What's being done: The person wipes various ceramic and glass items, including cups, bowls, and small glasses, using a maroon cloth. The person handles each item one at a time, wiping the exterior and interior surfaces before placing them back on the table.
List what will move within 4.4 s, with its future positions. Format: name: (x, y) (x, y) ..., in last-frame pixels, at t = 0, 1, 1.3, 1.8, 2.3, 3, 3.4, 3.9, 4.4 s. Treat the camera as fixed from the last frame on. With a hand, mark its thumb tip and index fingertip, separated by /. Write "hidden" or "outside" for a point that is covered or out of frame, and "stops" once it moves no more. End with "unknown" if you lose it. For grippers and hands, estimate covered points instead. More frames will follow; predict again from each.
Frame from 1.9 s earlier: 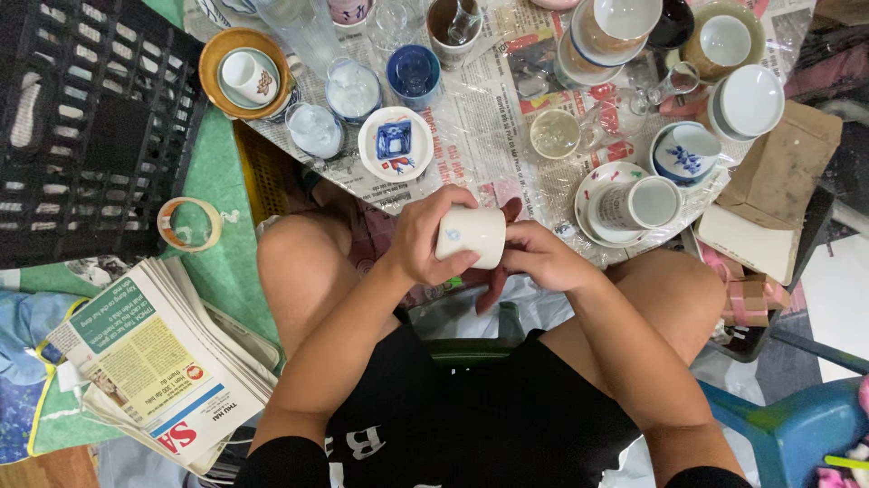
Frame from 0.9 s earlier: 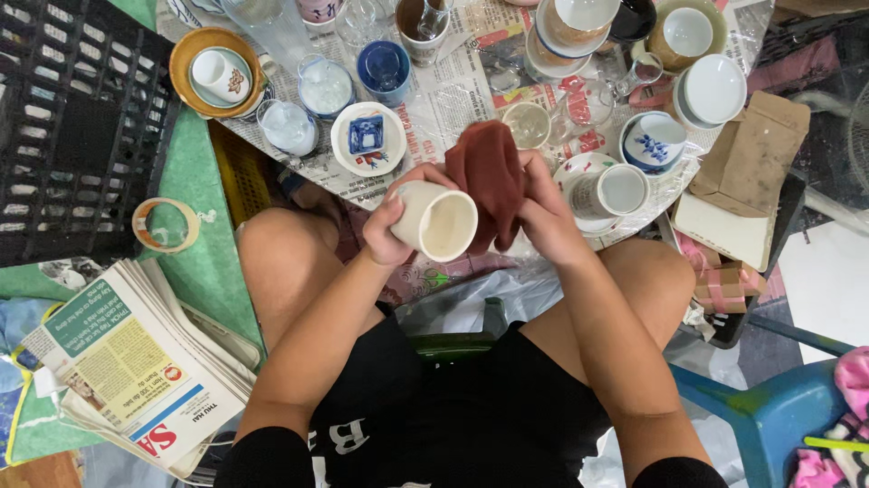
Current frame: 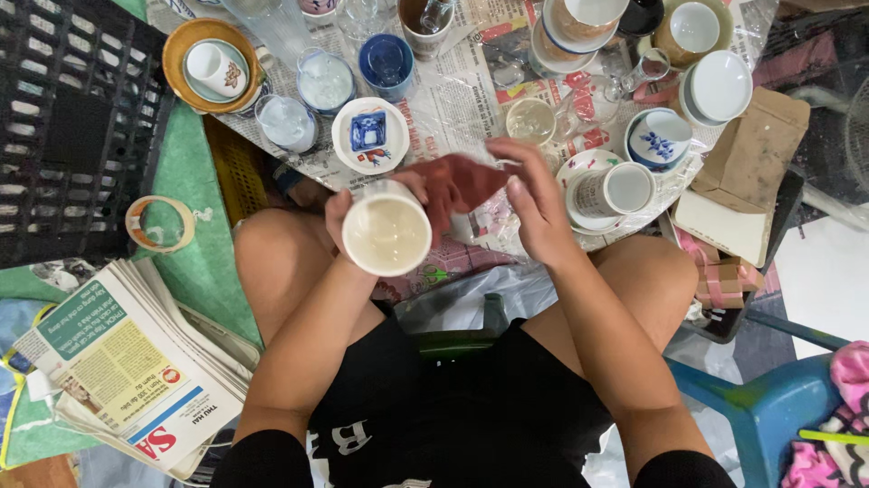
cream ceramic cup with blue print: (387, 230) (382, 173) (461, 224) (454, 226) (445, 229) (448, 195) (461, 224) (448, 188) (452, 234)
maroon cloth: (455, 186) (499, 209) (507, 235) (443, 208) (487, 230) (481, 207) (497, 211) (479, 210) (485, 222)
left hand: (332, 188)/(419, 204) (326, 155)/(371, 134) (444, 194)/(477, 188) (473, 209)/(472, 168) (462, 235)/(473, 201) (446, 209)/(457, 186) (466, 255)/(471, 180) (440, 196)/(456, 177) (449, 270)/(468, 196)
right hand: (506, 183)/(493, 150) (571, 212)/(536, 175) (551, 259)/(499, 199) (487, 233)/(479, 216) (490, 267)/(473, 254) (466, 252)/(460, 239) (494, 244)/(481, 230) (478, 252)/(463, 223) (480, 259)/(467, 244)

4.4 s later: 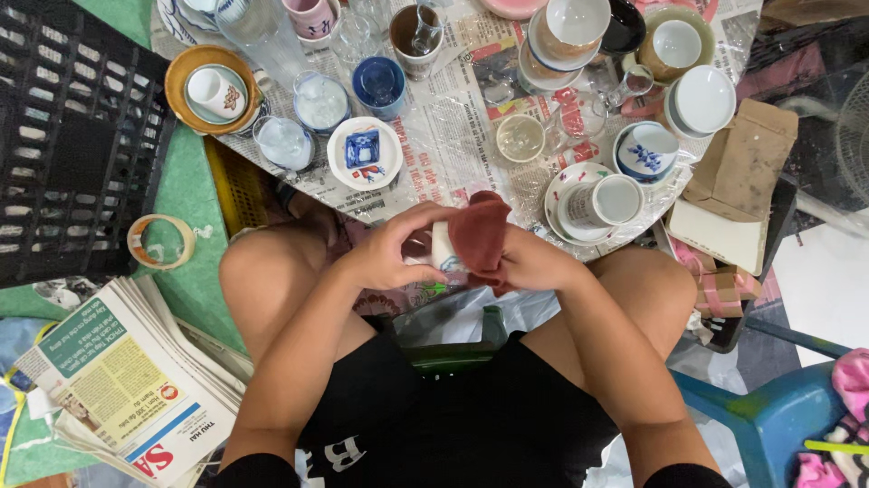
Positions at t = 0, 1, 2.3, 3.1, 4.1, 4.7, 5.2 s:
cream ceramic cup with blue print: (447, 247) (451, 241) hidden (454, 220) (446, 212) (450, 207) (462, 212)
maroon cloth: (479, 235) (487, 236) (457, 217) (475, 214) (467, 226) (472, 225) (481, 233)
left hand: (445, 283)/(461, 210) (441, 276)/(455, 204) (435, 216)/(454, 207) (448, 237)/(460, 209) (449, 218)/(453, 230) (457, 231)/(451, 188) (448, 236)/(475, 201)
right hand: (475, 271)/(463, 257) (478, 265)/(465, 259) (466, 269)/(462, 200) (497, 193)/(479, 171) (466, 250)/(473, 198) (489, 194)/(478, 172) (506, 171)/(474, 172)

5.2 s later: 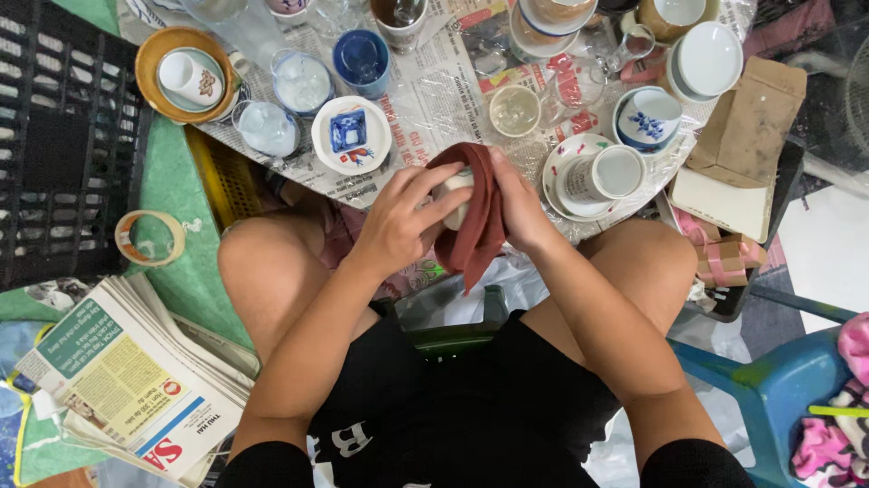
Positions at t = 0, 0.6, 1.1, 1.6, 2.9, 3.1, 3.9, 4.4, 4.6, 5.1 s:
cream ceramic cup with blue print: (456, 197) (455, 193) (454, 194) (457, 196) (452, 196) (466, 175) (453, 201) (438, 178) (445, 186) (462, 205)
maroon cloth: (477, 217) (484, 191) (478, 196) (478, 206) (478, 204) (484, 195) (483, 205) (474, 186) (455, 191) (491, 212)
left hand: (442, 222)/(468, 185) (447, 194)/(456, 182) (461, 224)/(456, 176) (466, 236)/(463, 167) (468, 226)/(459, 162) (466, 225)/(453, 155) (459, 237)/(455, 172) (432, 202)/(436, 168) (411, 180)/(434, 190) (456, 237)/(453, 184)
right hand: (501, 151)/(468, 154) (501, 208)/(490, 163) (495, 202)/(481, 168) (508, 157)/(481, 145) (500, 165)/(486, 147) (501, 179)/(505, 141) (513, 166)/(482, 146) (505, 173)/(486, 155) (490, 193)/(489, 183) (499, 225)/(483, 224)

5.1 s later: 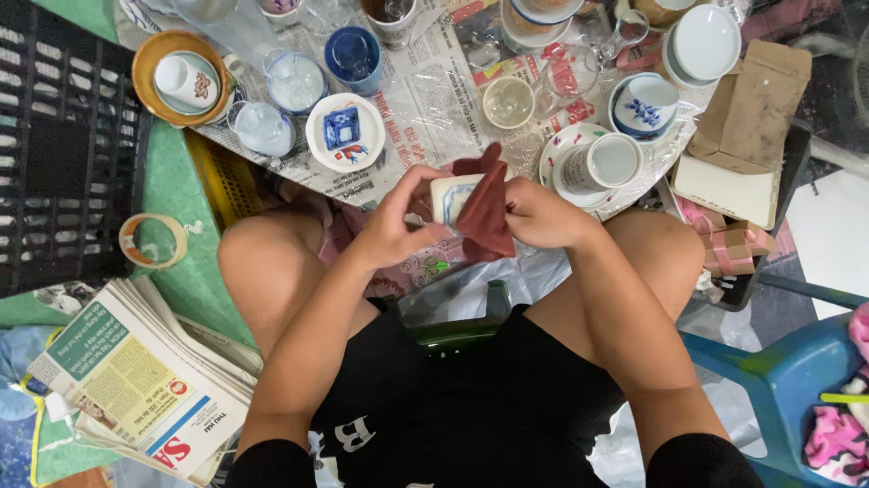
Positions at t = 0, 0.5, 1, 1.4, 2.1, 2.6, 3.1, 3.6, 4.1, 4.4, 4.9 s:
cream ceramic cup with blue print: (454, 201) (442, 200) (452, 154) (440, 143) (427, 90) (435, 81) stops
maroon cloth: (486, 207) (478, 191) (540, 156) (534, 257) (505, 254) (502, 252) (502, 256) (516, 246) (598, 154) (430, 237) (443, 247)
small clear shot glass: (508, 102) (508, 102) (508, 102) (508, 102) (508, 102) (508, 102) (508, 102) (513, 99) (469, 146) hidden hidden
left hand: (450, 233)/(447, 180) (440, 225)/(429, 176) (454, 195)/(427, 141) (466, 175)/(438, 122) (455, 106)/(405, 77) (474, 137)/(421, 99) (517, 144)/(502, 88) (528, 107)/(522, 60) (449, 157)/(459, 122) (445, 179)/(488, 170) (447, 221)/(439, 187)
right hand: (494, 220)/(479, 219) (481, 192)/(467, 194) (583, 125)/(561, 99) (564, 225)/(534, 218) (519, 232)/(489, 232) (514, 235)/(480, 234) (516, 238)/(482, 233) (538, 220)/(500, 215) (647, 134)/(614, 105) (457, 251)/(453, 201) (471, 233)/(464, 198)

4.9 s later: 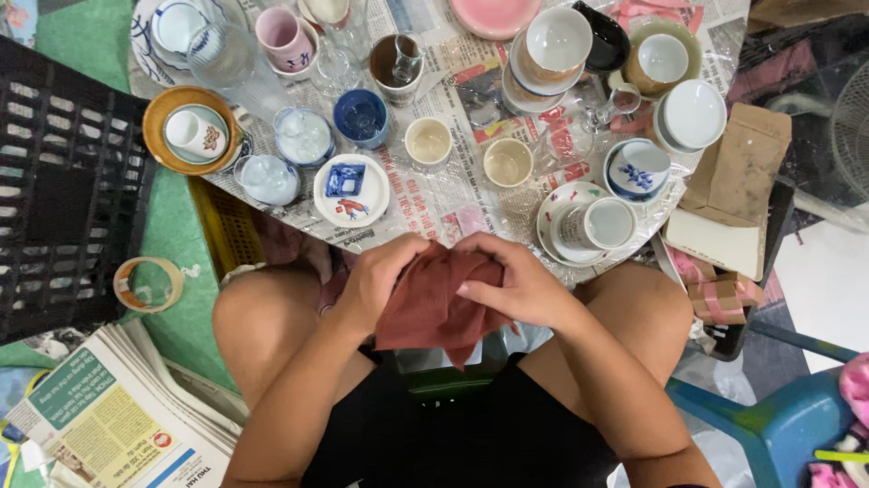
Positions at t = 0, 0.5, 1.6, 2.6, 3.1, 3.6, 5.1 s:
maroon cloth: (434, 304) (427, 241) (465, 254) (474, 252) (473, 247) (477, 251) (533, 197)
left hand: (439, 279)/(431, 246) (415, 235)/(415, 219) (440, 238)/(434, 228) (436, 253)/(430, 222) (432, 246)/(433, 213) (442, 261)/(439, 225) (434, 268)/(441, 229)
right hand: (462, 290)/(456, 254) (479, 250)/(465, 215) (480, 232)/(479, 219) (489, 232)/(484, 220) (485, 235)/(489, 215) (492, 215)/(488, 208) (560, 251)/(543, 202)

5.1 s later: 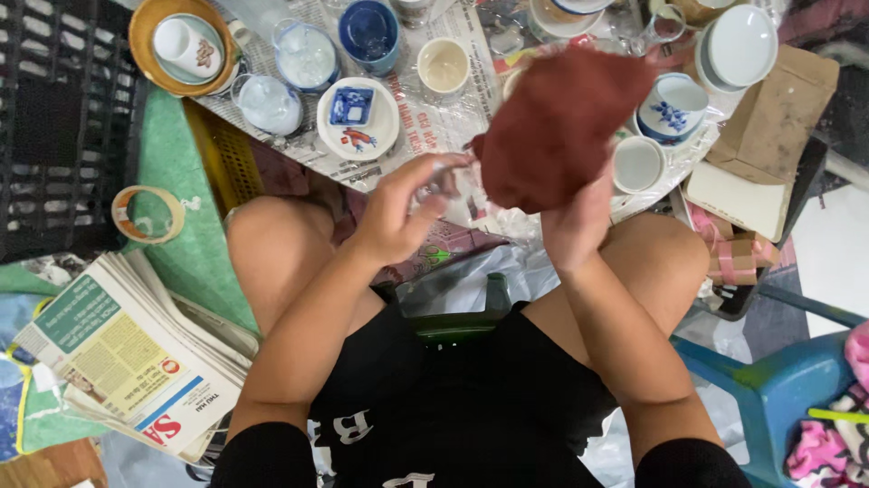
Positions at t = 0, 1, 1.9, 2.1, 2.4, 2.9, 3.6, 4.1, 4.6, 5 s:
maroon cloth: (559, 126) (510, 130) (444, 190) (470, 207) (514, 225) (435, 213) (474, 205) (502, 215) (477, 202) (491, 294)
small clear shot glass: (443, 183) (453, 179) (341, 167) (360, 151) (451, 193) (444, 190) (432, 185) (441, 182) (443, 187) (434, 244)
left hand: (447, 201)/(456, 162) (468, 200)/(463, 151) (392, 176)/(380, 161) (405, 163)/(395, 145) (443, 163)/(464, 152) (463, 219)/(460, 155) (450, 192)/(440, 164) (437, 182)/(441, 152) (462, 201)/(443, 175) (448, 269)/(436, 217)
right hand: (584, 186)/(569, 133) (555, 159)/(528, 150) (478, 242)/(484, 208) (502, 231)/(493, 213) (551, 177)/(513, 158) (446, 230)/(466, 156) (458, 205)/(456, 159) (490, 165)/(510, 104) (459, 233)/(468, 207) (487, 259)/(452, 261)

